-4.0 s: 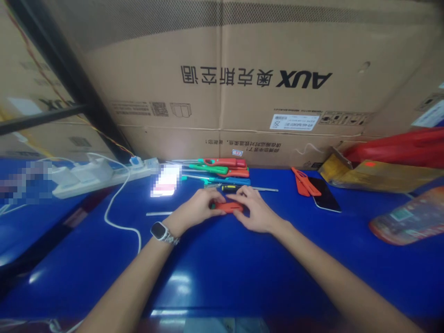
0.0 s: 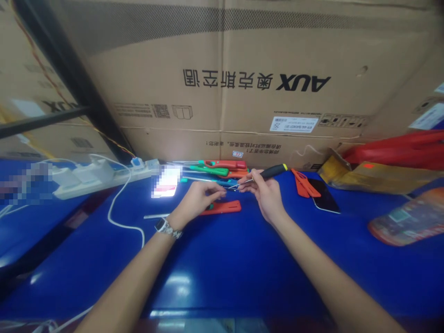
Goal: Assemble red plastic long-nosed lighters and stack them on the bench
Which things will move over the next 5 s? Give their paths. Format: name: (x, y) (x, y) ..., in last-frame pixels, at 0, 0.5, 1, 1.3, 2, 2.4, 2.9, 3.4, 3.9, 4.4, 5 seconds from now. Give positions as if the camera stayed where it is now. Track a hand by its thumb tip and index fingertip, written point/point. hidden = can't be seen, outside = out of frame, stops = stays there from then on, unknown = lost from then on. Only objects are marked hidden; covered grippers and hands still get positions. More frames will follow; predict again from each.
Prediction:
black and yellow screwdriver: (268, 174) (264, 178) (263, 178) (265, 177) (263, 176) (260, 174) (255, 177) (248, 178) (235, 172) stops
left hand: (225, 193)/(227, 195) (225, 195)/(226, 186) (227, 197)/(229, 190) (228, 197)/(229, 189) (229, 197)/(231, 191) (238, 211)/(234, 203) (231, 209)/(229, 204) (231, 209)/(228, 204) (232, 206)/(231, 200) (231, 194)/(233, 197) (234, 192)/(232, 190)
right hand: (250, 171)/(246, 178) (247, 174)/(244, 182) (247, 174)/(243, 182) (248, 175)/(244, 182) (245, 174)/(242, 183) (246, 174)/(244, 183) (240, 179)/(239, 188) (234, 181)/(234, 189) (223, 179)/(224, 183) (222, 182)/(223, 182) (225, 184)/(235, 184)

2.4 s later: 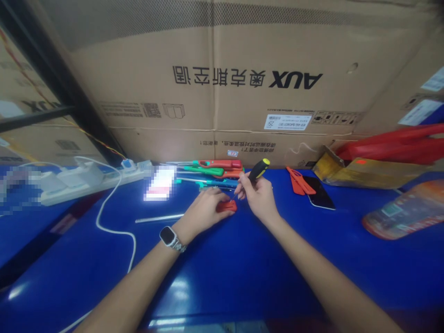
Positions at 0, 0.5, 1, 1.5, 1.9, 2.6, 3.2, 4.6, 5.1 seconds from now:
black and yellow screwdriver: (255, 173) (250, 176) (243, 177) (230, 171) (229, 173) (231, 174) stops
left hand: (234, 212)/(229, 204) (227, 210)/(224, 204) (227, 210)/(224, 205) (227, 206)/(226, 200) (226, 194)/(229, 197) (229, 192)/(227, 190) (232, 194)/(233, 193) (233, 194)/(235, 195) (231, 201)/(229, 199)
right hand: (240, 173)/(238, 182) (234, 178)/(233, 187) (228, 180)/(229, 189) (218, 179)/(219, 183) (216, 182)/(217, 183) (220, 184)/(229, 184) (222, 185)/(224, 183) (223, 185)/(232, 185) (225, 187)/(221, 185)

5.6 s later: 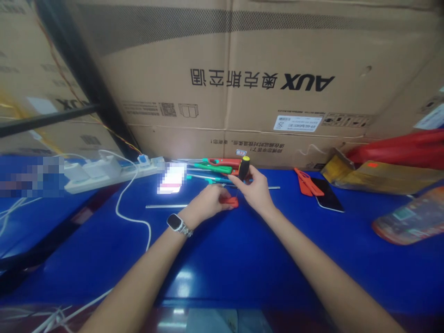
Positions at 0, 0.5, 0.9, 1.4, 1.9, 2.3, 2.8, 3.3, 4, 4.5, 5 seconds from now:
black and yellow screwdriver: (243, 170) (242, 172) (245, 169) (242, 171) (244, 191) (228, 209) (234, 208) stops
assembled red long-nosed lighter: (226, 203) (226, 202) (225, 202) (225, 203) (219, 201) (225, 184) (237, 161) (229, 158) (225, 156) stops
red lighter shell half: (305, 185) (305, 185) (305, 185) (305, 185) (305, 185) (305, 185) (305, 185) (305, 185) (305, 185) (305, 185) (298, 178)
red lighter shell half: (310, 182) (310, 182) (310, 182) (310, 182) (310, 182) (310, 182) (310, 182) (310, 182) (310, 182) (310, 182) (301, 177)
left hand: (235, 207)/(230, 204) (233, 208)/(231, 203) (232, 208)/(230, 205) (233, 208)/(230, 204) (215, 205)/(216, 199) (222, 188)/(226, 183) (234, 162)/(242, 157) (219, 157)/(226, 159) (244, 199)/(245, 199) (282, 192)/(284, 192) (301, 176)/(301, 176)
right hand: (229, 176)/(236, 174) (234, 184)/(238, 180) (231, 179)/(241, 176) (231, 183)/(239, 180) (239, 196)/(240, 198) (231, 209)/(232, 204) (246, 164)/(242, 156) (239, 158)/(236, 156) (250, 202)/(245, 200) (290, 193)/(289, 187) (296, 189)/(296, 180)

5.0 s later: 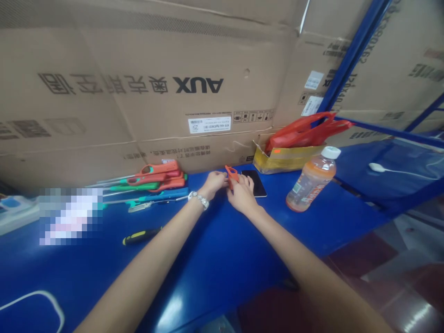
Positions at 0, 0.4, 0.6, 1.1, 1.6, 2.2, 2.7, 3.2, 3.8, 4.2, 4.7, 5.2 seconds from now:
red lighter shell half: (230, 177) (217, 173) (191, 192) (143, 194) (162, 193) (164, 194) (133, 224) (144, 220) (135, 224) (125, 230) stops
red lighter shell half: (234, 175) (224, 168) (201, 177) (181, 183) (194, 173) (180, 186) (170, 195) (180, 193) (167, 187) (205, 201) stops
metal nozzle tube with wired valve: (173, 199) (173, 199) (173, 199) (173, 199) (173, 199) (173, 199) (173, 199) (173, 199) (173, 199) (173, 199) (149, 211) (149, 210)
left hand: (231, 175)/(230, 175) (221, 172)/(224, 175) (194, 182)/(195, 185) (137, 196)/(141, 208) (161, 194)/(165, 192) (161, 179)/(166, 179) (148, 229)/(152, 216) (153, 221)/(157, 215) (147, 228)/(151, 214) (135, 212)/(140, 212) (144, 210)/(142, 211) (135, 214)/(138, 213)
right hand: (229, 189)/(229, 179) (219, 190)/(215, 176) (202, 195)/(193, 190) (187, 193)/(191, 188) (203, 185)/(204, 179) (194, 194)/(193, 189) (171, 214)/(161, 214) (185, 202)/(179, 195) (178, 189)/(173, 190) (177, 202)/(177, 201) (175, 203)/(174, 203) (183, 204)/(180, 200)

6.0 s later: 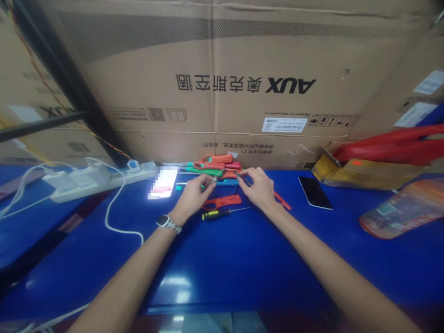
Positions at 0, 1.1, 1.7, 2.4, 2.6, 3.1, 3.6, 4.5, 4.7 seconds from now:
metal nozzle tube with wired valve: (234, 173) (201, 164) (186, 166) (183, 187) (180, 189) (183, 203) (166, 203) (164, 206) (164, 206)
left hand: (217, 184)/(216, 183) (213, 179)/(216, 175) (202, 164)/(203, 164) (197, 187)/(196, 188) (197, 189)/(192, 194) (194, 196)/(183, 212) (217, 204)/(217, 201) (211, 201)/(218, 201) (211, 201)/(217, 201)
right hand: (242, 177)/(240, 177) (222, 180)/(208, 182) (219, 202)/(216, 190) (232, 199)/(228, 194) (234, 198)/(229, 198) (235, 200)/(227, 198) (229, 202)/(220, 200) (229, 200)/(221, 200) (226, 200)/(220, 200)

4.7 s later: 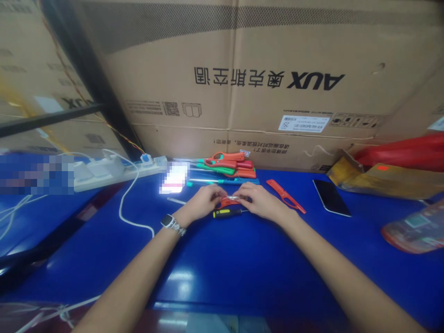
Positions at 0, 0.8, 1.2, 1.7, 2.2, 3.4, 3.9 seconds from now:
left hand: (222, 199)/(228, 199) (230, 202)/(229, 203) (231, 198)/(229, 199) (231, 199)/(229, 201) (228, 200)/(226, 200) (224, 206)/(226, 198) (223, 205)/(227, 198)

